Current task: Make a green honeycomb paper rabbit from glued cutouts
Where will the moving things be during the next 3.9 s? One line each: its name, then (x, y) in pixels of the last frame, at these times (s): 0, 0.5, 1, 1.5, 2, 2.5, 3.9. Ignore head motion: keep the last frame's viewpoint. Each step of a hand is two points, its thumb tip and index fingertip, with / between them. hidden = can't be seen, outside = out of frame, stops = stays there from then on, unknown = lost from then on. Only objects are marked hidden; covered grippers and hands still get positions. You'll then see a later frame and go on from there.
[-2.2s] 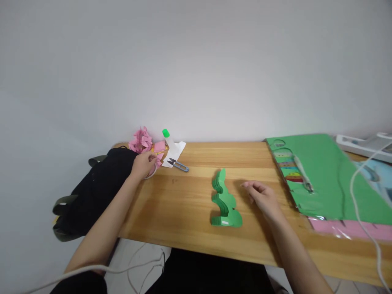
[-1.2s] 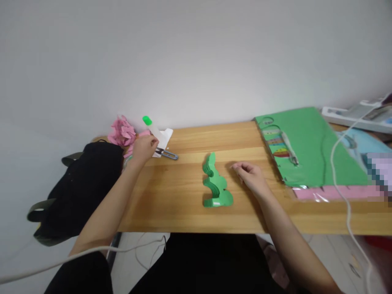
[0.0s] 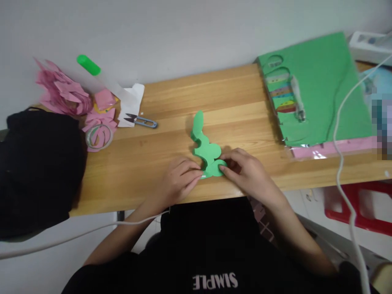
green honeycomb paper rabbit: (208, 151) (207, 151) (207, 150) (206, 149) (207, 152) (207, 160) (207, 153)
left hand: (199, 176)/(204, 176) (198, 177)/(208, 175) (201, 178)/(207, 174) (196, 155)/(191, 146) (199, 153)/(200, 150) (200, 168)/(201, 163) (206, 148)/(207, 145)
right hand: (222, 166)/(219, 162) (219, 177)/(216, 172) (222, 173)/(222, 166) (211, 166)/(210, 149) (201, 176)/(209, 147) (203, 194)/(207, 173) (229, 160)/(223, 148)

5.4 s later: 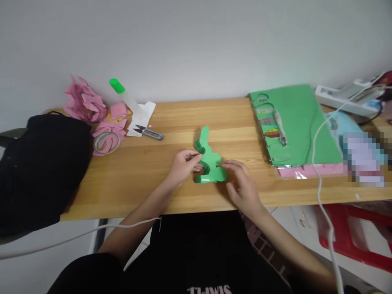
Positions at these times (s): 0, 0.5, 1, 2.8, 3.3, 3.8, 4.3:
blue thread snips: (149, 132) (149, 132) (146, 131) (161, 133) stops
left hand: (204, 156)/(201, 155) (180, 151)/(180, 151) (125, 123)/(131, 125) unknown
right hand: (231, 181)/(220, 167) (231, 171)/(222, 164) (157, 139)/(157, 138) (144, 121)/(146, 123) (143, 125)/(148, 126) (153, 125)/(150, 125) (153, 127)/(151, 127)

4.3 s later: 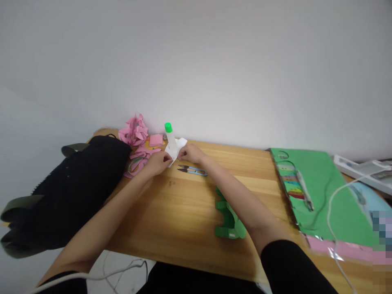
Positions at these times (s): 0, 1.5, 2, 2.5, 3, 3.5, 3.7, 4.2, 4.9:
glue bottle with green cap: (170, 137) (170, 137) (170, 137) (170, 137) (172, 134) (198, 136) stops
left hand: (171, 161)/(172, 163) (182, 156)/(177, 161) (182, 157)/(178, 159) (177, 156)/(176, 159) (163, 157)/(161, 159) (161, 153)/(158, 157) (158, 151)/(157, 155) (165, 149)/(166, 154) (173, 142)/(173, 145)
right hand: (180, 160)/(178, 160) (177, 154)/(178, 156) (177, 155)/(178, 157) (175, 154)/(174, 157) (168, 137)/(171, 135) (190, 128)/(195, 119) (174, 141)/(167, 137) (181, 153)/(176, 151) (184, 151)/(180, 147)

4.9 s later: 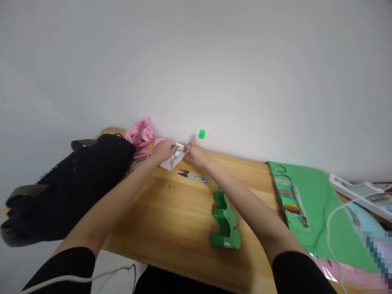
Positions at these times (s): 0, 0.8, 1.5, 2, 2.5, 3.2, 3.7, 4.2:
blue thread snips: (193, 176) (193, 176) (193, 176) (192, 171) (174, 162) (179, 164) stops
glue bottle with green cap: (201, 141) (201, 144) (174, 141) stops
left hand: (176, 146)/(175, 150) (172, 174)/(172, 168) (173, 174)/(173, 168) (168, 182)/(167, 185) (160, 200)/(163, 201) (187, 213)/(191, 210) (223, 246)/(225, 237) (213, 242)/(213, 238)
right hand: (186, 156)/(182, 152) (195, 145)/(203, 145) (177, 150)/(179, 143) (196, 181)/(191, 177) (176, 164)/(178, 160) (244, 201)/(240, 202) (237, 241)/(235, 240) (216, 243)/(213, 241)

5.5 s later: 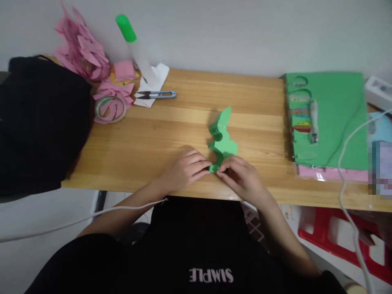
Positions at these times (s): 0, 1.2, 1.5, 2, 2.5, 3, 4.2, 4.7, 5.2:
green honeycomb paper rabbit: (222, 143) (223, 152) stops
blue thread snips: (156, 95) (156, 95) (156, 95) (153, 94) (154, 89) (145, 94) (157, 86) (157, 77) (153, 93)
left hand: (211, 171)/(212, 166) (153, 92)/(154, 96) (152, 91)/(153, 96) (128, 87)/(131, 97) (123, 91)/(128, 96) (117, 92)/(122, 95) (141, 92)/(148, 97) (164, 118)/(162, 103) (164, 121)/(156, 107)
right hand: (219, 171)/(220, 173) (154, 87)/(153, 90) (151, 86)/(150, 90) (156, 100)/(149, 93) (153, 90)/(147, 89) (140, 104)/(143, 95) (146, 90)/(152, 95) (160, 88)/(153, 79) (153, 98)/(154, 94)

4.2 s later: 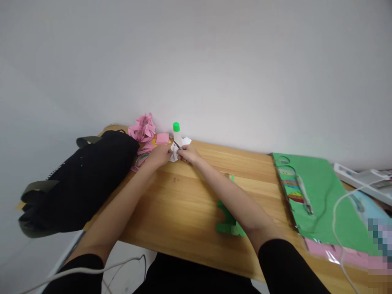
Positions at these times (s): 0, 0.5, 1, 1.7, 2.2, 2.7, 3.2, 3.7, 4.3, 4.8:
green honeycomb paper rabbit: (230, 212) (230, 212) (230, 212) (230, 212) (231, 207) (229, 205) (231, 206) (227, 207) (223, 207) (236, 218)
left hand: (170, 154)/(173, 156) (182, 174)/(183, 162) (182, 176)/(177, 164) (216, 203)/(216, 198) (223, 210)/(223, 201) (220, 204)/(218, 204) (217, 199)/(218, 204) (217, 199)/(218, 204) (214, 199)/(217, 203) (225, 207)/(224, 200)
right hand: (173, 152)/(176, 155) (184, 153)/(180, 146) (177, 158)/(178, 155) (246, 197)/(243, 199) (238, 202)/(233, 202) (227, 204)/(229, 200) (226, 197)/(228, 203) (223, 203)/(226, 194) (222, 203)/(227, 190) (240, 213)/(244, 198)

